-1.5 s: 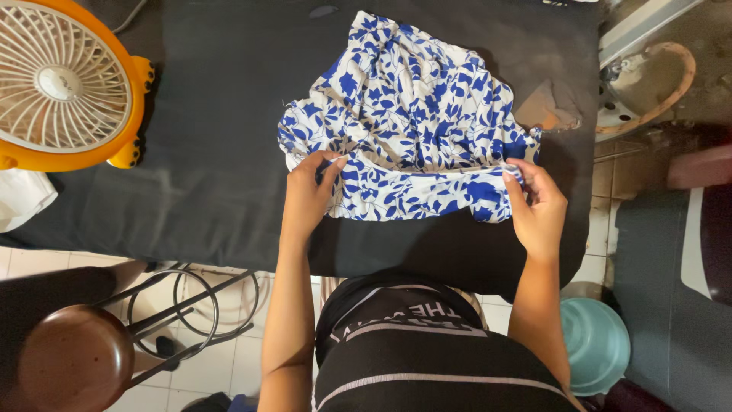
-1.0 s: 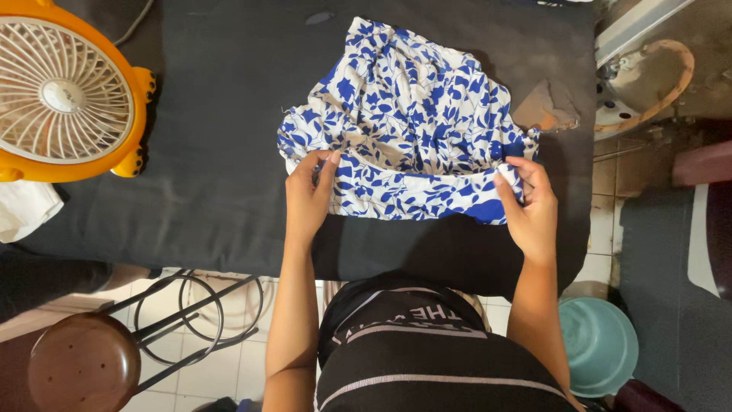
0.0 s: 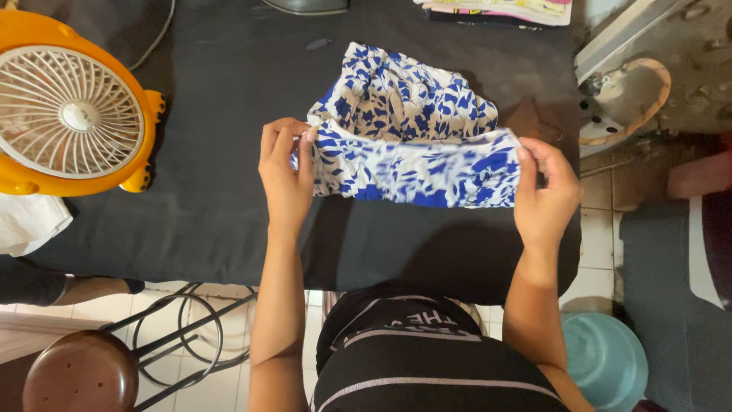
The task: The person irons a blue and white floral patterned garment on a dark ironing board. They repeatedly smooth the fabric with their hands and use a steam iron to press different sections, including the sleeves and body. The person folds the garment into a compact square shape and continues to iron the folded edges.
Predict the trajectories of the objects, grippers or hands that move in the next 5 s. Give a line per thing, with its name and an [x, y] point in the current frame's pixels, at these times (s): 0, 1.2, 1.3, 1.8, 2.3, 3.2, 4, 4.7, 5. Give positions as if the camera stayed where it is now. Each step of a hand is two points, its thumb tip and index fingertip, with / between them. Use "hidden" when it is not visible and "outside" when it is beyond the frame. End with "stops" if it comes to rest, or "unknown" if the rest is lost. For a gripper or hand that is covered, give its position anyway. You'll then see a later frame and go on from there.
blue and white floral garment: [409, 140] [422, 145] [417, 143] [420, 138] [445, 124] [411, 204] [404, 201] [398, 158] [398, 159]
left hand: [310, 128]/[309, 128] [341, 139]/[334, 132] [327, 128]/[324, 123] [320, 161]/[331, 124] [297, 98]/[310, 32] [315, 210]/[336, 169] [292, 168]/[304, 136] [355, 172]/[353, 120] [356, 170]/[353, 118]
right hand: [523, 151]/[526, 143] [546, 160]/[546, 150] [517, 184]/[527, 162] [552, 195]/[543, 156] [599, 200]/[586, 143] [529, 243]/[502, 206] [549, 197]/[523, 154] [425, 172]/[413, 126] [422, 172]/[413, 125]

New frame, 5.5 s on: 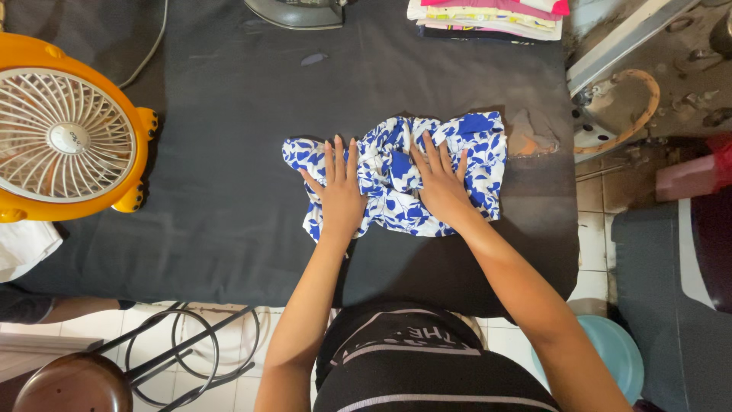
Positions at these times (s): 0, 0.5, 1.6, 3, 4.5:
blue and white floral garment: [398, 179] [399, 179] [398, 176] [431, 207] [575, 212]
left hand: [359, 194]/[353, 144] [361, 193]/[353, 143] [361, 198]/[352, 144] [324, 199]/[330, 179] [552, 287]/[556, 226]
right hand: [420, 190]/[412, 143] [420, 191]/[412, 144] [431, 187]/[414, 141] [579, 187]/[572, 165] [666, 24]/[700, 6]

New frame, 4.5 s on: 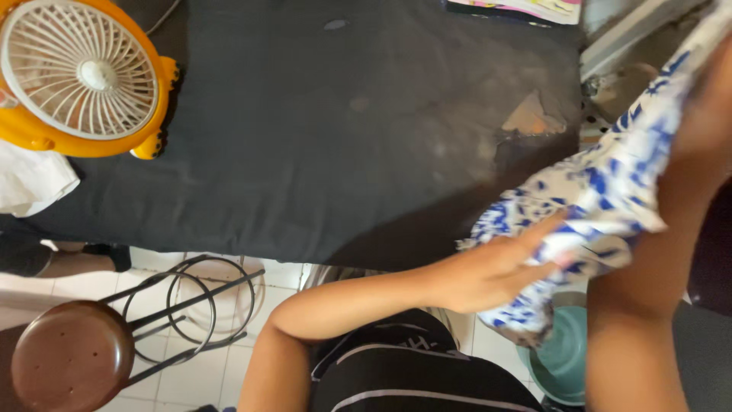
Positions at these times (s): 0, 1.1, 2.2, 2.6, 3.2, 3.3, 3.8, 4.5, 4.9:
blue and white floral garment: [589, 200] [374, 141] [393, 155] [395, 160] [393, 152] [393, 154] [389, 147] [403, 101] [400, 109]
left hand: [559, 263]/[570, 207] [235, 168]/[232, 160] [287, 179]/[266, 157] [264, 186]/[271, 168] [338, 142]/[342, 116] [356, 133]/[349, 102] [349, 122]/[337, 92] [351, 12]/outside [345, 20]/outside
right hand: [708, 19]/outside [312, 22]/[309, 13] [476, 224]/[495, 231] [498, 232]/[515, 221] [467, 168]/[493, 145] [452, 155]/[474, 128] [448, 150]/[464, 129] outside [450, 67]/[448, 50]

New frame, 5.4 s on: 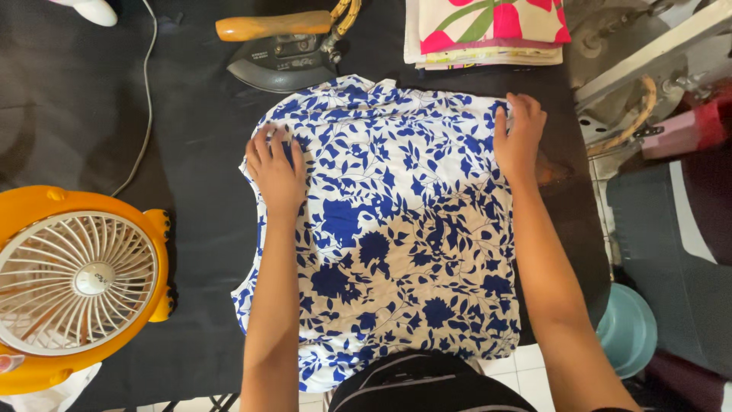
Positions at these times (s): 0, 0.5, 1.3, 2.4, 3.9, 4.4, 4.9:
left hand: [294, 145]/[281, 127] [320, 107]/[311, 98] [309, 129]/[293, 97] [367, 131]/[376, 101] [360, 134]/[377, 112] [368, 111]/[376, 98] [389, 118]/[389, 90]
right hand: [498, 110]/[504, 94] [398, 102]/[400, 78] [366, 120]/[358, 96] [469, 164]/[472, 152] [457, 212]/[453, 202] [452, 180]/[450, 170] [471, 127]/[475, 104]

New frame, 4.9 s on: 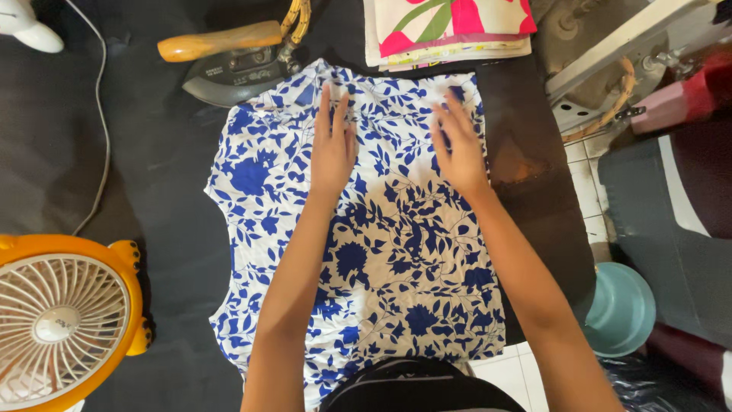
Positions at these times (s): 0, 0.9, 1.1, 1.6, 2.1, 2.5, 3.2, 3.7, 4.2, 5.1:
blue and white floral garment: [355, 235] [368, 236] [372, 239] [370, 257] [368, 252] [369, 244] [363, 239] stops
grey steam iron with orange wooden handle: [233, 70] [233, 70] [233, 70] [233, 70] [233, 70] [233, 70] [233, 70] [242, 77] [234, 35] [366, 193]
left hand: [350, 127]/[346, 99] [269, 173]/[239, 152] [286, 215]/[263, 191] [288, 319]/[270, 295] [287, 320]/[269, 297] [289, 260]/[264, 239] [249, 228]/[224, 214] [243, 224]/[224, 209] [244, 229]/[225, 213] [260, 275]/[234, 259]
right hand: [435, 127]/[436, 105] [391, 143]/[394, 110] [389, 206]/[388, 171] [433, 286]/[431, 254] [437, 301]/[441, 260] [347, 237]/[342, 204] [244, 112]/[217, 63] [199, 69]/[202, 52] [192, 22]/outside [354, 196]/[336, 170]

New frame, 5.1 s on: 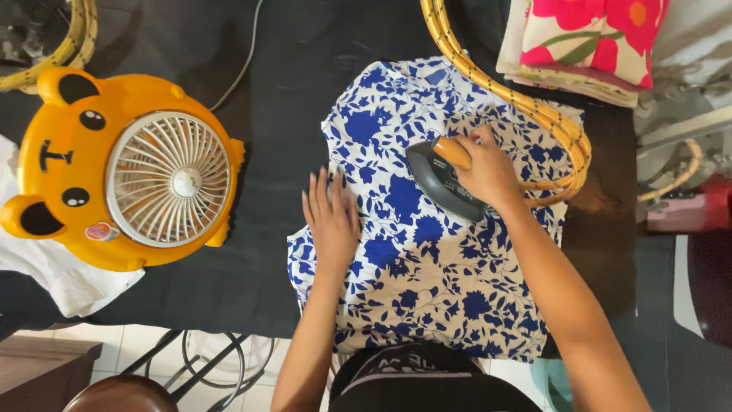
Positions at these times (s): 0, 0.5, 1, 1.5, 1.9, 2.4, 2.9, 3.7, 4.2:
grey steam iron with orange wooden handle: [448, 175] [385, 91] [419, 177] [386, 160] [358, 131] [478, 241] [449, 192] [521, 180] [492, 188]
left hand: [349, 200]/[336, 177] [344, 201]/[330, 181] [341, 202]/[330, 194] [337, 209]/[323, 188] [341, 202]/[320, 186] [345, 204]/[341, 177] [350, 200]/[341, 176] [367, 181]/[362, 154] [367, 181]/[362, 153]
right hand: [453, 167]/[449, 137] [386, 67]/[391, 44] [420, 165]/[419, 151] [390, 152]/[389, 122] [362, 118]/[357, 85] [493, 241]/[492, 208] [464, 191]/[466, 159] [532, 157]/[547, 137] [493, 177]/[495, 158]

